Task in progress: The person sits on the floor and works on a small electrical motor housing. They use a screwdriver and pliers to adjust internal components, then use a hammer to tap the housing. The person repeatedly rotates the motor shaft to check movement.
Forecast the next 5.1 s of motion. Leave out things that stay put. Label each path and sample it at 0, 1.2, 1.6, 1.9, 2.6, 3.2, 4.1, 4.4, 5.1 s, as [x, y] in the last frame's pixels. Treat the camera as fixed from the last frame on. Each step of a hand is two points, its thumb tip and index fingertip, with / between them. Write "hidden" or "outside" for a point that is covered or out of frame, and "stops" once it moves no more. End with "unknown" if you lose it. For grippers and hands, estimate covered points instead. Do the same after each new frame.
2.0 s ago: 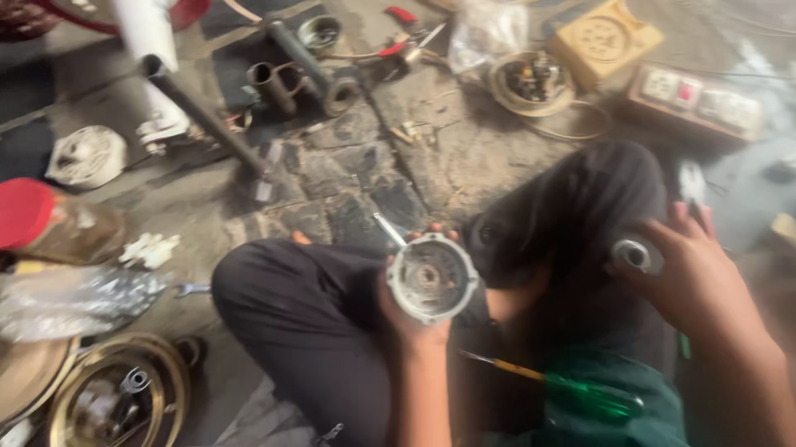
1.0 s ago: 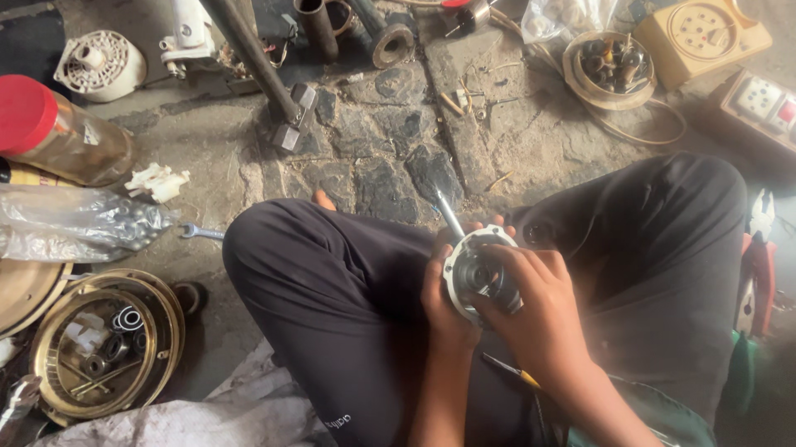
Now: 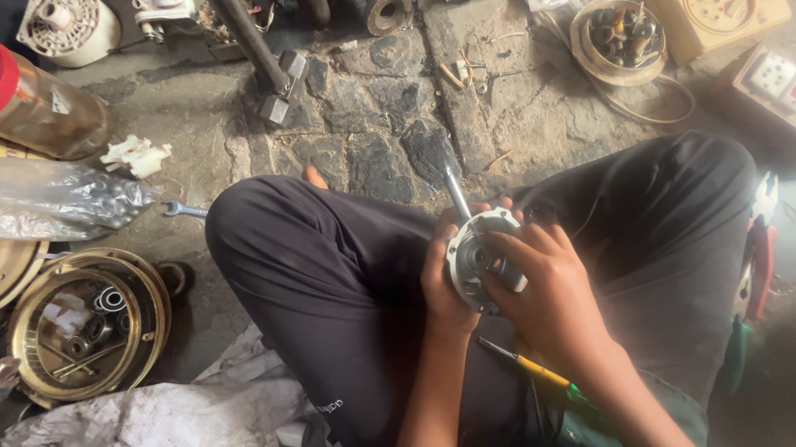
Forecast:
round grey metal motor housing: [485, 260] [473, 214] [474, 238] [475, 254] [472, 264] [476, 261] [468, 232] [453, 193] [452, 94]
small silver bearing retainer ring: [483, 258] [469, 212] [464, 234] [465, 248] [471, 264] [471, 253] [459, 228] [444, 190] [449, 94]
thin dark metal spring washer: [540, 214] [540, 214] [540, 214] [540, 214] [540, 214] [534, 205] [527, 194] [534, 149] [546, 80]
left hand: [443, 230]/[481, 209] [429, 191]/[475, 163] [422, 211]/[469, 182] [429, 215]/[484, 197] [464, 235]/[467, 219] [472, 256]/[455, 224] [457, 228]/[431, 194] [448, 184]/[421, 153] [451, 94]/[418, 75]
right hand: [486, 281]/[485, 236] [479, 238]/[490, 196] [469, 238]/[487, 201] [471, 252]/[473, 219] [475, 267]/[485, 244] [481, 252]/[483, 232] [529, 203]/[538, 183] [516, 187]/[509, 183] [543, 72]/[562, 49]

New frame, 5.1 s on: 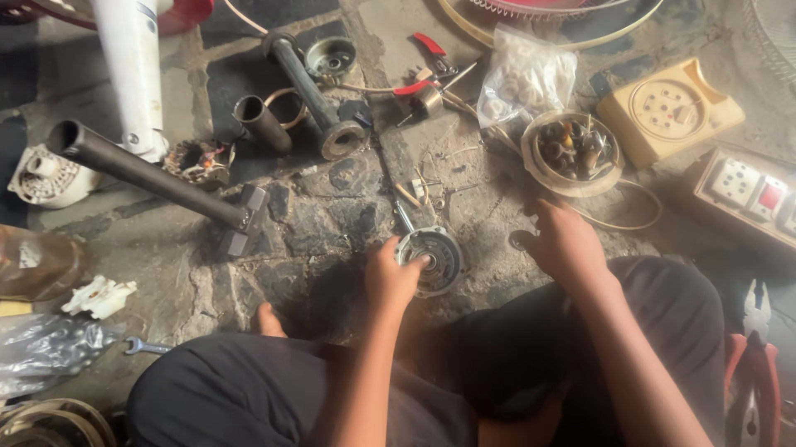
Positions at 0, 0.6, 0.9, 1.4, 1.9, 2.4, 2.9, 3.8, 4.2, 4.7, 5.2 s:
green-handled screwdriver with yellow shaft: hidden hidden hidden hidden hidden outside [375, 237] [401, 195] [410, 195] [415, 196] [419, 196]
green-handled long-nose pliers: outside outside outside outside outside outside outside [461, 219] [464, 217] [465, 220] [470, 223]
left hand: [430, 254]/[398, 233] [426, 244]/[401, 237] [393, 237]/[395, 242] [362, 229]/[363, 233] [413, 258]/[389, 243] outside [390, 212]/[385, 197] [419, 195]/[414, 166] [427, 195]/[422, 168] [432, 198]/[428, 170] [436, 199]/[430, 171]
right hand: [515, 237]/[532, 213] [514, 233]/[525, 208] [516, 230]/[529, 209] [684, 403]/[690, 375] outside outside outside [459, 247]/[474, 228] stops

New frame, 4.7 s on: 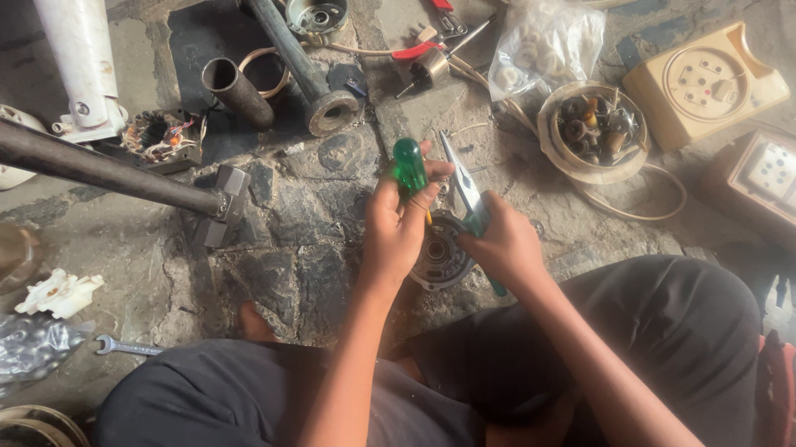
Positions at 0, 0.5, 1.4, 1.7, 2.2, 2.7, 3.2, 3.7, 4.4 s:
green-handled screwdriver with yellow shaft: [414, 181] [418, 182] [430, 182] [443, 178] [454, 179] [448, 187] [386, 160] [417, 216] [424, 209]
green-handled long-nose pliers: [474, 209] [476, 213] [512, 197] [556, 164] [572, 126] [538, 160] [549, 191] [467, 215] [518, 205]
left hand: [434, 182]/[429, 147] [438, 183]/[431, 149] [451, 190]/[452, 166] [466, 188]/[464, 178] [476, 195]/[474, 190] [474, 203]/[473, 197] [409, 175]/[405, 180] [417, 247]/[402, 223] [443, 234]/[429, 228]
right hand: [461, 239]/[479, 217] [465, 239]/[482, 217] [500, 207]/[501, 194] [548, 191]/[545, 165] [595, 162]/[581, 119] [547, 182]/[567, 167] [518, 225]/[539, 207] [460, 258]/[486, 217] [497, 225]/[513, 231]

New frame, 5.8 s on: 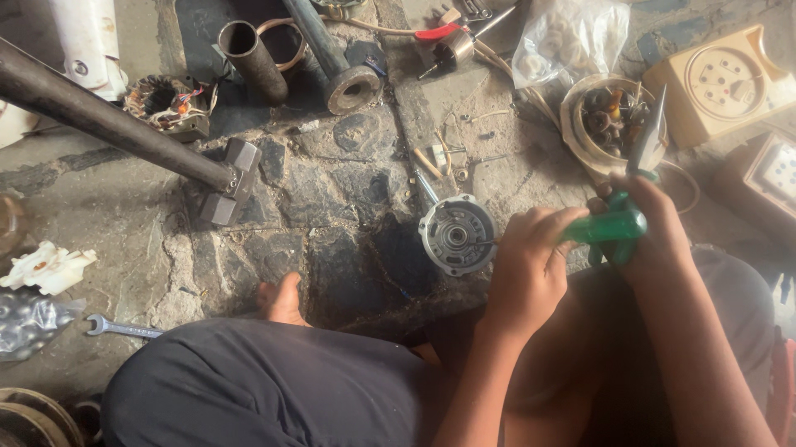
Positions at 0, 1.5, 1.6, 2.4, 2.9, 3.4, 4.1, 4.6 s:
round grey metal motor housing: [456, 235] [456, 235] [456, 235] [456, 235] [456, 235] [456, 235] [451, 251] [458, 249]
green-handled screwdriver with yellow shaft: [575, 231] [453, 135] [463, 137] [465, 151] [467, 155] [467, 173] [395, 147] [426, 193]
green-handled long-nose pliers: [632, 186] [667, 285] [660, 283] [665, 283] [651, 278] [616, 169] [487, 211] [501, 221]
left hand: [567, 239]/[582, 211] [471, 152]/[464, 132] [480, 157]/[468, 140] [485, 169]/[463, 155] [487, 176]/[463, 162] [491, 194]/[463, 172] [426, 160]/[403, 145] [458, 205]/[428, 195]
right hand: [627, 173]/[607, 180] [631, 313]/[655, 301] [626, 309]/[657, 302] [630, 307]/[659, 308] [617, 304]/[645, 297] [591, 185]/[608, 159] [480, 239]/[498, 225] [485, 248]/[491, 240]

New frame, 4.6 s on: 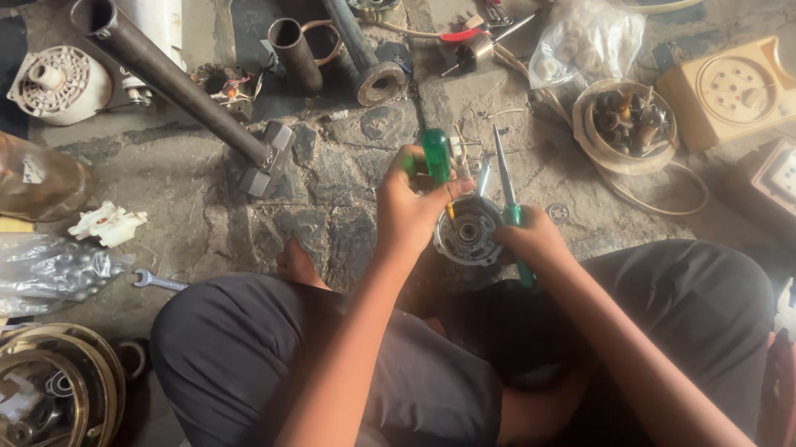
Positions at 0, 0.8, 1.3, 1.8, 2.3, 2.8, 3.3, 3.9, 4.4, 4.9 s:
round grey metal motor housing: [469, 231] [467, 231] [472, 239] [478, 246] [478, 244] [480, 243] [480, 243] [482, 239] [596, 332] [463, 238]
green-handled screwdriver with yellow shaft: [442, 171] [445, 176] [453, 186] [436, 195] [441, 196] [451, 199] [457, 202] [417, 183] [379, 276] [380, 236]
green-handled long-nose pliers: [511, 209] [511, 208] [517, 196] [521, 203] [521, 203] [521, 203] [521, 203] [519, 202] [621, 250] [476, 180]
left hand: [470, 184]/[443, 173] [474, 190]/[448, 176] [482, 205]/[451, 190] [476, 204]/[443, 186] [483, 202]/[459, 198] [488, 211]/[473, 202] [489, 215]/[479, 209] [452, 181]/[443, 183] [421, 287]/[418, 275] [391, 215]/[387, 202]
right hand: [495, 233]/[501, 227] [494, 232]/[498, 228] [499, 219]/[515, 221] [496, 222]/[504, 219] [495, 220]/[501, 220] [496, 220]/[500, 221] [494, 219]/[499, 221] [500, 225]/[525, 201] [600, 282]/[622, 223] [466, 202]/[474, 163]

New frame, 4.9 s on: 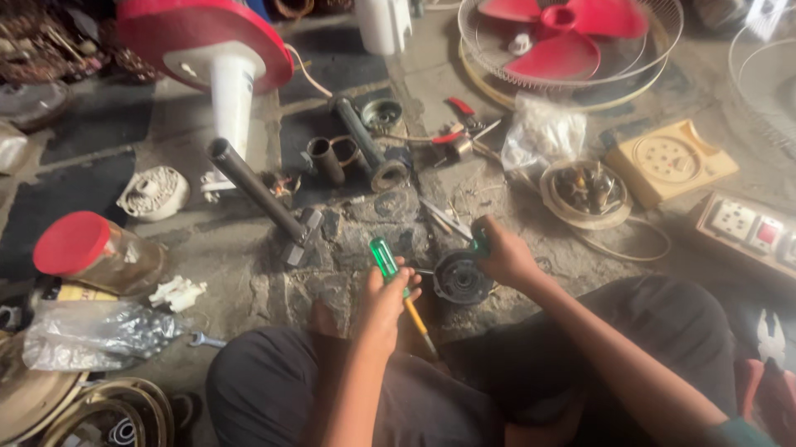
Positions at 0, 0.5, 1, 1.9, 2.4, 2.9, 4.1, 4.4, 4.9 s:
round grey metal motor housing: [463, 278] [475, 268] [464, 274] [496, 218] [546, 186] [543, 186] [493, 254] [481, 260] [477, 262]
green-handled screwdriver with yellow shaft: [398, 286] [462, 240] [323, 236] [273, 193] [471, 287] [595, 277] [435, 282] [426, 283] [417, 221]
green-handled long-nose pliers: [473, 237] [523, 206] [489, 247] [538, 209] [595, 191] [594, 183] [507, 218] [496, 225] [504, 224]
hammer with steel pipe handle: [270, 204] [270, 204] [270, 204] [295, 197] [410, 260] [485, 259] [535, 260] stops
left hand: [406, 268]/[403, 258] [478, 248]/[470, 230] [347, 231]/[328, 225] [309, 178]/[296, 164] [473, 279]/[492, 257] [583, 262]/[589, 258] [456, 267]/[450, 261] [446, 267]/[441, 265] [433, 223]/[429, 210]
right hand: [467, 255]/[470, 224] [500, 212]/[515, 195] [476, 264]/[486, 231] [517, 214]/[525, 200] [568, 192]/[581, 179] [567, 190]/[572, 169] [494, 237]/[497, 217] [483, 244]/[490, 221] [488, 240]/[496, 218]

